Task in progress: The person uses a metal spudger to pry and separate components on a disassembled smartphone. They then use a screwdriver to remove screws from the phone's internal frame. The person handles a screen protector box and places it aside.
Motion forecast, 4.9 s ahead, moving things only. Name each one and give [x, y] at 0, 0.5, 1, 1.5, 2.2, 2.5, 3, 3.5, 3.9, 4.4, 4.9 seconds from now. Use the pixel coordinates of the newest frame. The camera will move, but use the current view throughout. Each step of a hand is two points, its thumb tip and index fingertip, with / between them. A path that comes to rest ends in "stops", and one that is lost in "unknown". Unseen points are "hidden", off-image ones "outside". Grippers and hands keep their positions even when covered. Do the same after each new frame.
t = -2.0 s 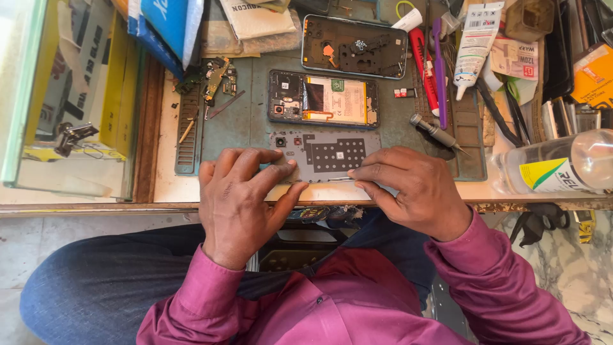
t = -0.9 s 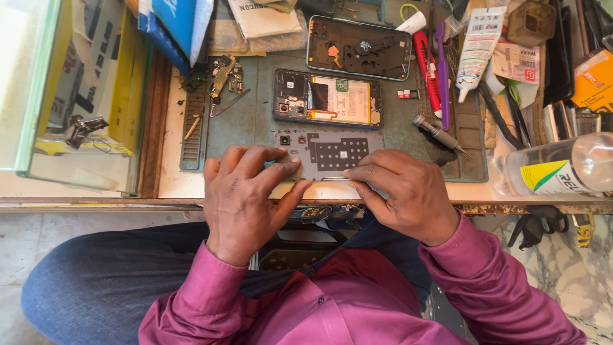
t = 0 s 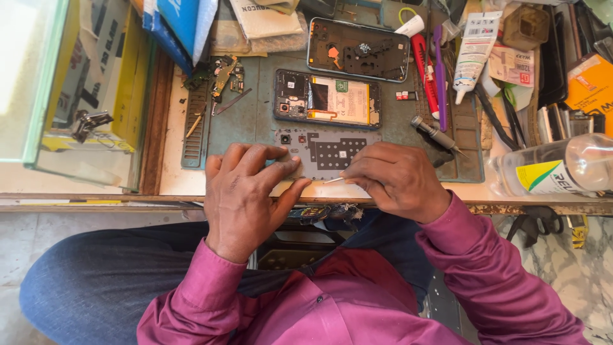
metal tweezers: [339, 179] [341, 175] [329, 179] [333, 198] [327, 180] [329, 180] [330, 178] [327, 178] [330, 178] [330, 180] [326, 181]
left hand: [304, 181]/[295, 163] [302, 180]/[294, 162] [303, 179]/[296, 162] [317, 216]/[314, 198] [292, 190]/[271, 162] [294, 184]/[276, 166] stops
right hand: [354, 180]/[350, 174] [356, 179]/[352, 171] [354, 184]/[344, 177] [346, 212]/[343, 198] [344, 187]/[341, 180] [345, 185]/[339, 179] [348, 181]/[344, 174] [353, 181]/[336, 176] [348, 182]/[342, 175] [344, 182]/[340, 175] [347, 187]/[335, 179]

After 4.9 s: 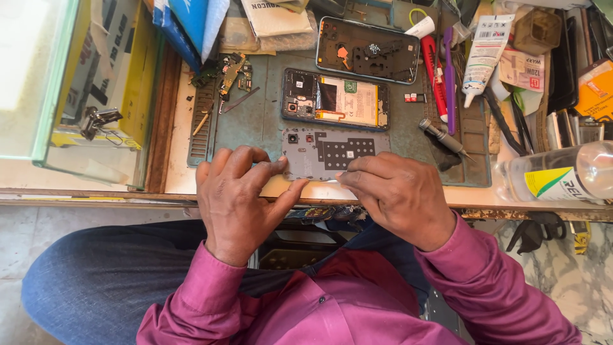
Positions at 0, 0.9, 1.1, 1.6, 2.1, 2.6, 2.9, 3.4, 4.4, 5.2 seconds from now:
metal tweezers: [333, 181] [332, 179] [332, 176] [332, 188] [342, 185] [330, 176] [327, 175] [325, 175] [318, 172] [328, 172]
left hand: [300, 181]/[282, 163] [303, 181]/[283, 163] [303, 182]/[282, 163] [310, 203]/[302, 174] [309, 212]/[300, 207] [302, 182]/[284, 159] [304, 179]/[286, 159] [304, 180]/[287, 162] [304, 177]/[286, 163] [311, 185]/[290, 154]
right hand: [355, 188]/[343, 179] [349, 186]/[345, 177] [344, 183]/[342, 173] [342, 203]/[340, 190] [354, 195]/[350, 179] [350, 182]/[341, 173] [351, 184]/[338, 172] [348, 180]/[335, 172] [335, 179]/[329, 169] [331, 178]/[330, 167]

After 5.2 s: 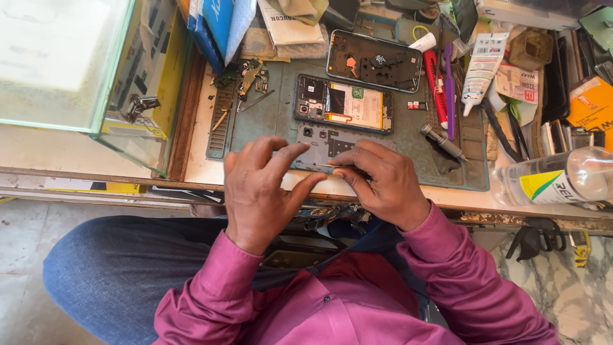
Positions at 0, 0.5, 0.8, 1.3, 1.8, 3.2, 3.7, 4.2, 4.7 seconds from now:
metal tweezers: [335, 167] [339, 165] [336, 168] [326, 170] [322, 169] [316, 170] [323, 174] [333, 170] [314, 165]
left hand: [321, 177]/[303, 147] [302, 160]/[295, 161] [264, 152]/[258, 156] [301, 178]/[292, 157] [304, 176]/[299, 159] [304, 176]/[298, 160] [309, 190]/[304, 159] [312, 214]/[289, 205] [302, 178]/[295, 162]
right hand: [337, 173]/[337, 163] [338, 170]/[337, 159] [337, 175]/[337, 165] [339, 176]/[336, 169] [337, 175]/[334, 170] [329, 177]/[327, 169] [332, 186]/[330, 173] [345, 175]/[336, 161] [331, 172]/[325, 163]

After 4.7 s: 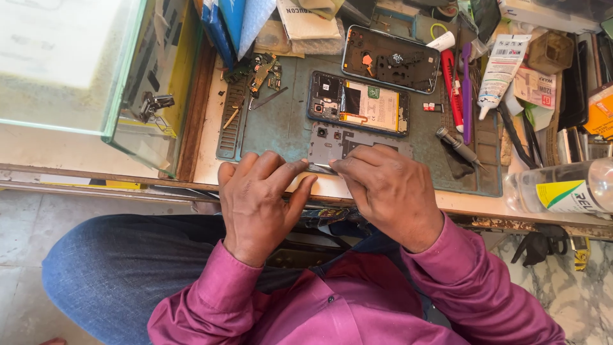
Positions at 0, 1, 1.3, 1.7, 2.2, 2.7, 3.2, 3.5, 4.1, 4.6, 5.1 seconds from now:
metal tweezers: [326, 167] [330, 167] [331, 170] [318, 166] [329, 175] [349, 208] [375, 200] [396, 179] [380, 171] [370, 161] [397, 161]
grey phone inner frame plate: [356, 149] [356, 149] [356, 149] [356, 149] [356, 149] [356, 149] [356, 149] [356, 149] [356, 149] [356, 149] [388, 158]
left hand: [312, 180]/[306, 164] [315, 175]/[300, 159] [315, 174]/[300, 162] [315, 175]/[300, 164] [316, 176]/[308, 170] [320, 204]/[309, 205] [333, 315]/[300, 291] outside outside [345, 310]/[348, 273] [347, 204]/[347, 177]
right hand: [343, 175]/[337, 166] [339, 175]/[335, 161] [335, 175]/[335, 165] [332, 173]/[330, 167] [337, 183]/[331, 173] [352, 221]/[340, 204] [378, 208]/[374, 193] [397, 187]/[397, 172] [380, 181]/[379, 162] [377, 171]/[370, 151] [406, 173]/[400, 150]

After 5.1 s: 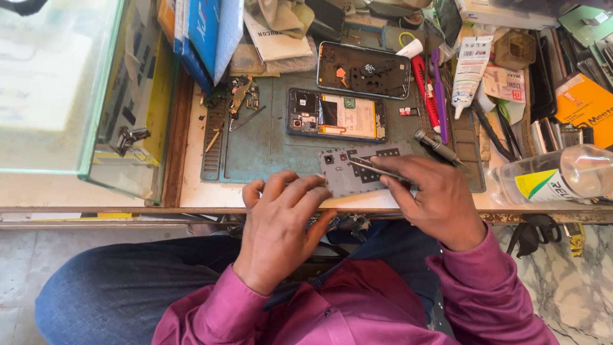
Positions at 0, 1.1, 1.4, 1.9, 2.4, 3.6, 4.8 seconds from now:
metal tweezers: [375, 170] [359, 166] [359, 167] [359, 207] [371, 195] [339, 185] [338, 186]
left hand: [332, 216]/[328, 190] [343, 212]/[341, 175] [343, 213]/[342, 176] [348, 213]/[343, 177] [344, 230]/[315, 225] [342, 197]/[321, 177] [340, 196]/[321, 178]
right hand: [386, 180]/[378, 158] [382, 190]/[369, 168] [384, 187]/[371, 171] [375, 217]/[367, 197] [381, 207]/[374, 187] [364, 201]/[352, 184] [359, 197]/[350, 186]

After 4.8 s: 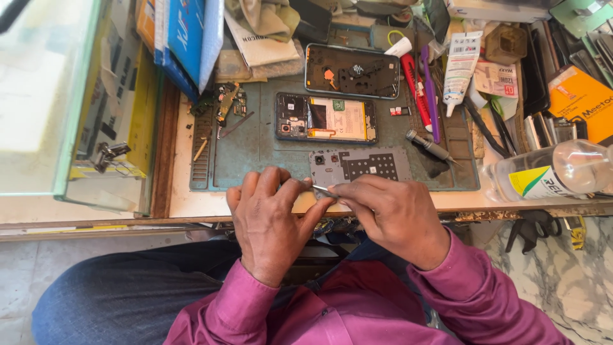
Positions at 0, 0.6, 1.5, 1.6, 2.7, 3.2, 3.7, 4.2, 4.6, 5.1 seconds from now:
metal tweezers: [327, 191] [330, 185] [332, 182] [333, 183] [326, 181] [325, 178] [325, 180] [333, 182] [324, 175] [345, 217]
left hand: [329, 201]/[309, 184] [331, 199]/[310, 183] [327, 202]/[308, 190] [326, 202]/[308, 189] [326, 200]/[312, 186] [326, 200]/[311, 186] [326, 200]/[311, 186] [326, 199]/[313, 184] [326, 200]/[313, 185] [327, 220]/[320, 208]
right hand: [348, 201]/[339, 191] [354, 198]/[342, 186] [345, 192]/[340, 181] [346, 194]/[340, 182] [346, 195]/[335, 182] [341, 191]/[333, 180] [347, 197]/[336, 184] [349, 193]/[340, 185] [338, 189]/[333, 178] [360, 232]/[351, 217]

